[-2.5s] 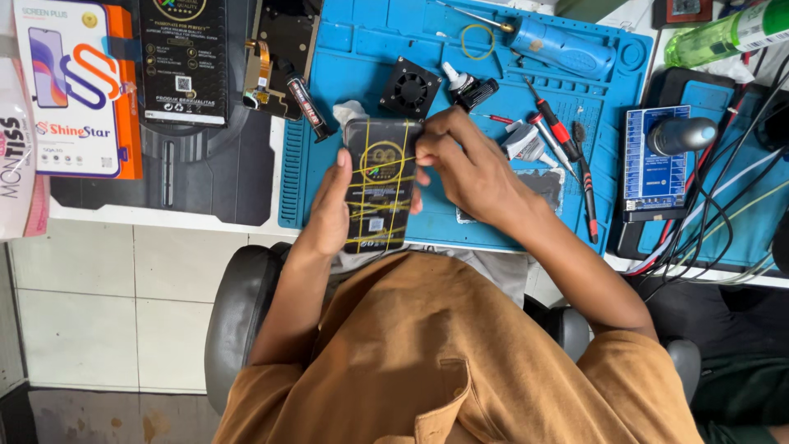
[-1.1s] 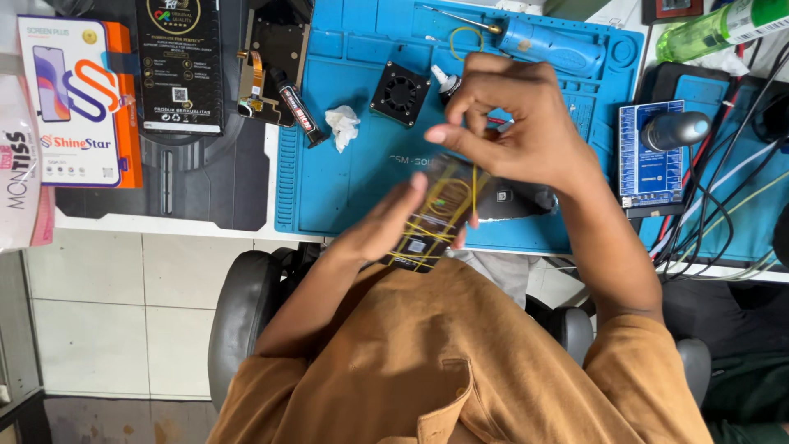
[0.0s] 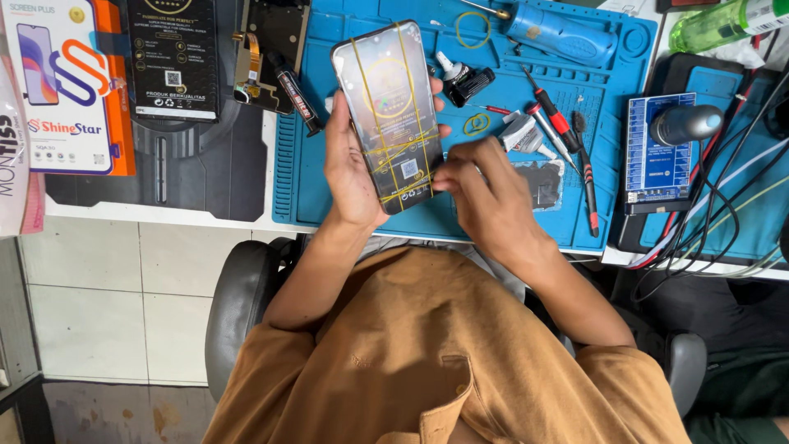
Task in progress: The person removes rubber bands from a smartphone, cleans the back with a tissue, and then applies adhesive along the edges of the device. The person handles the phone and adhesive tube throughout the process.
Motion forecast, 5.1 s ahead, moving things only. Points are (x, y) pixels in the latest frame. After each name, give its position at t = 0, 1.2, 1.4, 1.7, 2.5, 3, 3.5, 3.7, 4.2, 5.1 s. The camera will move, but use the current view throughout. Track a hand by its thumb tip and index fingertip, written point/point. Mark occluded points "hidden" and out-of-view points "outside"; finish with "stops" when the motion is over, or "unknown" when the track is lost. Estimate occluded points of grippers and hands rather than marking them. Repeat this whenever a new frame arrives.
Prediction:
smartphone: (390, 117) (385, 117) (358, 108) (314, 88) (360, 109) (352, 116) (358, 125) (384, 137) (376, 161) (405, 115)
yellow rubber band: (399, 150) (394, 151) (403, 149) (432, 178) (458, 120) stops
yellow rubber band: (413, 109) (411, 107) (380, 95) (326, 67) (380, 94) (371, 106) (376, 111) (426, 99) (474, 96) (475, 90)
yellow rubber band: (376, 123) (372, 124) (348, 123) (301, 109) (345, 129) (338, 143) (347, 152) (374, 155) (361, 161) (409, 120)
left hand: (332, 97)/(409, 77) (329, 97)/(409, 81) (284, 99)/(358, 57) (237, 114)/(295, 40) (288, 136)/(362, 67) (277, 154)/(338, 71) (288, 161)/(347, 79) (319, 135)/(403, 100) (325, 120)/(398, 101) (380, 128)/(392, 66)
right hand: (443, 179)/(448, 172) (431, 136)/(433, 129) (464, 139)/(445, 135) (472, 171)/(463, 168) (428, 156)/(438, 155) (418, 154)/(437, 145) (445, 145)/(443, 141) (468, 121)/(466, 121) (492, 91)/(490, 88) (433, 175)/(437, 176)

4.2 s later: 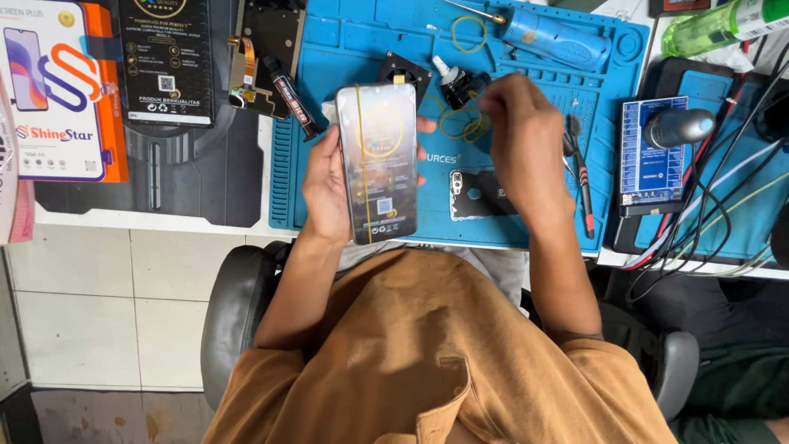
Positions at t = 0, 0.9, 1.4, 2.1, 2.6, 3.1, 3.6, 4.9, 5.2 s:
smartphone: (378, 163) (408, 118) (440, 150) (389, 158) (462, 214) (494, 219) (499, 215) (446, 159) (451, 160)
phone back cover, light blue with black inside: (487, 194) (487, 194) (487, 194) (487, 194) (487, 194) (487, 194) (487, 194) (614, 232) (608, 241)
yellow rubber band: (364, 163) (411, 123) (431, 135) hidden hidden (451, 126) (451, 126) hidden hidden
left hand: (328, 122)/(401, 103) (384, 131)/(396, 68) (407, 146)/(455, 118) (339, 124)/(414, 98) (462, 218)/(489, 148) (505, 253)/(524, 154) (506, 249)/(524, 174) (455, 152)/(447, 104) (482, 172)/(452, 98)
right hand: (494, 94)/(492, 91) (435, 177)/(440, 178) (459, 139)/(458, 144) (494, 211)/(504, 166) (516, 228)/(522, 167) (525, 229)/(525, 167) (525, 227)/(528, 171) (558, 283)/(542, 209) (617, 299)/(522, 213)

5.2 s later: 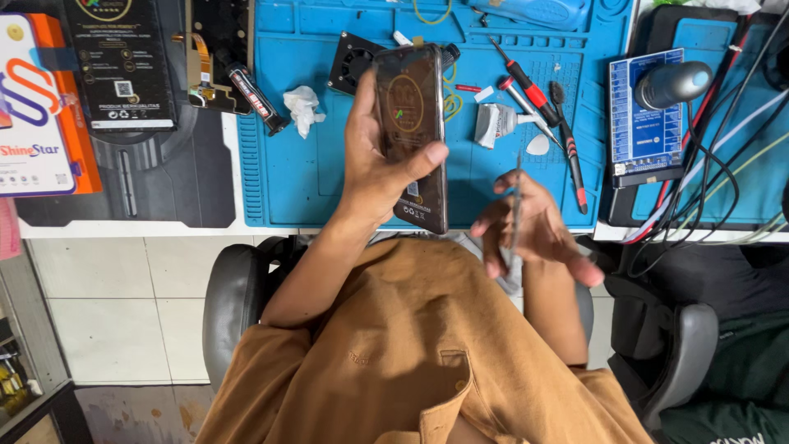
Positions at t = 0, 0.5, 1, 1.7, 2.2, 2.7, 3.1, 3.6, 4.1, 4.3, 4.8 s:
smartphone: (412, 138) (408, 130) (407, 121) (403, 125) (399, 126) (403, 127) (422, 140) (449, 150) (475, 170) (479, 172) (482, 166)
phone back cover, light blue with black inside: (515, 220) (516, 168) (456, 141) (423, 136) (417, 135) (417, 136) (425, 149) (449, 158) (476, 177) stops
left hand: (444, 148)/(407, 70) (422, 152)/(399, 39) (419, 186)/(373, 58) (397, 186)/(373, 64) (395, 187)/(380, 69) (383, 125)/(433, 48) (406, 146)/(438, 58) (410, 119)/(428, 104) (446, 143)/(458, 128) (453, 147)/(463, 128) (454, 138)/(465, 120)
right hand: (609, 273)/(501, 187) (578, 187)/(517, 129) (446, 194)/(481, 129) (417, 183)/(436, 128) (411, 181)/(427, 129) (410, 184)/(426, 129) (444, 158)/(467, 115) (459, 174)/(512, 117) (522, 147)/(514, 119) (509, 130)/(508, 123) (497, 139)/(512, 127)

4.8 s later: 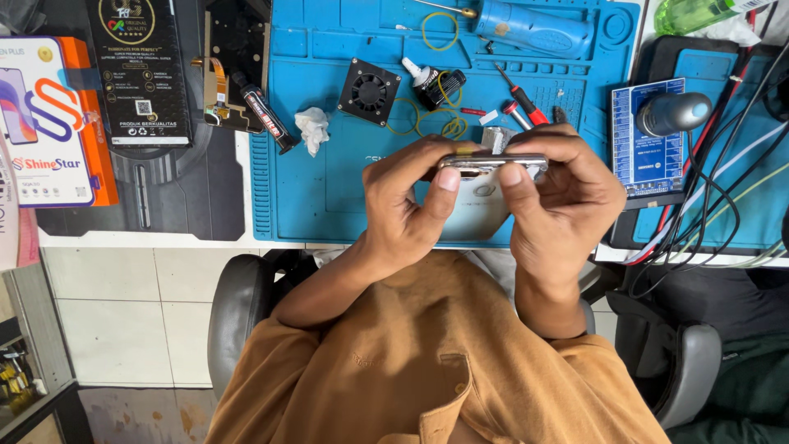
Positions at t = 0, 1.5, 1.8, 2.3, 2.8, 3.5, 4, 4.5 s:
smartphone: (486, 191) (477, 201) (472, 195) (472, 147) (495, 124) (500, 101) (501, 86) (513, 85)
phone back cover, light blue with black inside: (483, 199) (477, 204) (472, 197) (472, 147) (495, 124) (500, 101) (501, 86) (513, 85)
left hand: (459, 165)/(470, 146) (446, 146)/(442, 171) (439, 134)/(442, 162) (430, 105)/(443, 106) (452, 137)/(455, 138) (451, 149)/(454, 149) (478, 185)/(458, 121) (482, 178)/(468, 116)
right hand: (501, 165)/(516, 153) (532, 144)/(519, 140) (522, 155)/(515, 129) (506, 183)/(503, 165) (525, 161)/(521, 142) (517, 187)/(522, 136) (513, 171)/(527, 129) (511, 177)/(544, 129)

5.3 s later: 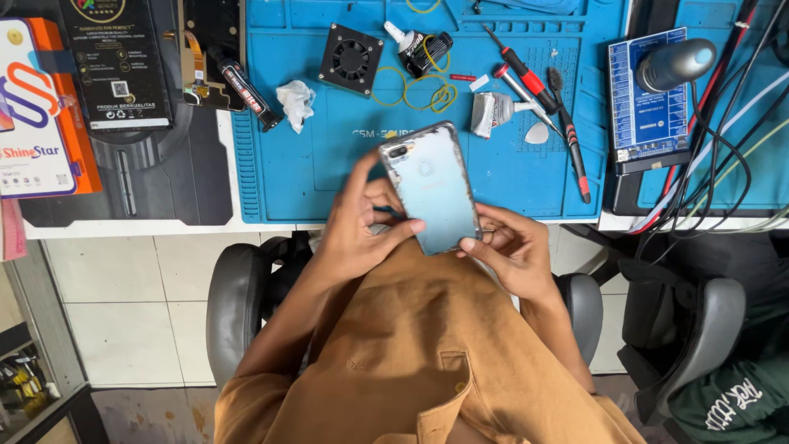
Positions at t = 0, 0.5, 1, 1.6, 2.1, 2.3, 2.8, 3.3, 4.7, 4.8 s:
smartphone: (433, 187) (432, 190) (499, 214) (479, 201) (478, 196) (478, 193) (486, 181) (480, 175) (514, 174) (511, 178)
phone back cover, light blue with black inside: (433, 187) (432, 190) (499, 216) (479, 204) (479, 199) (479, 195) (487, 183) (480, 178) (513, 184) (510, 187)
left hand: (423, 222)/(384, 140) (407, 214)/(384, 123) (451, 227)/(453, 133) (447, 147)/(441, 124) (462, 137)/(441, 113) (477, 149)/(440, 118) (435, 119)/(448, 87) (447, 107)/(447, 77) (481, 174)/(473, 165) (477, 177)/(469, 171)
right hand: (467, 241)/(470, 201) (473, 244)/(474, 201) (506, 275)/(510, 229) (499, 271)/(518, 222) (494, 263)/(517, 216) (492, 261)/(512, 213) (499, 254)/(510, 205) (500, 248)/(521, 204) (556, 153)/(570, 141) (558, 149)/(569, 140)

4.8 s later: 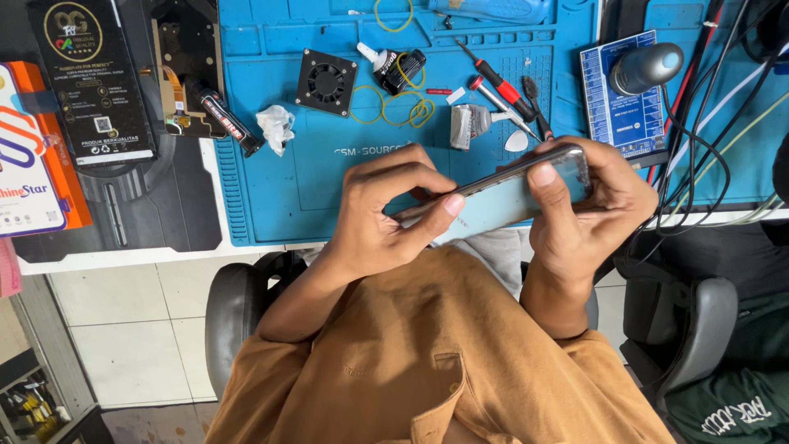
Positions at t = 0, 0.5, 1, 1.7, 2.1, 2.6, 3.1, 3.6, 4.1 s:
smartphone: (496, 195) (486, 204) (473, 209) (483, 205) (455, 174) (456, 192) (481, 180) (476, 193) (481, 197)
phone back cover, light blue with black inside: (496, 203) (486, 210) (473, 212) (483, 207) (455, 174) (452, 198) (481, 188) (476, 200) (481, 205)
left hand: (461, 197)/(453, 192) (459, 192)/(460, 181) (458, 181)/(455, 175) (464, 163)/(459, 139) (403, 135)/(395, 127) (436, 145)/(436, 127) (458, 178)/(452, 148) (457, 182)/(457, 172) (471, 198)/(462, 178)
right hand: (540, 163)/(552, 152) (521, 163)/(520, 151) (492, 157)/(508, 126) (525, 158)/(517, 142) (498, 184)/(490, 161) (483, 193)/(486, 180) (519, 175)/(563, 148) (521, 184)/(550, 157) (505, 183)/(523, 152)

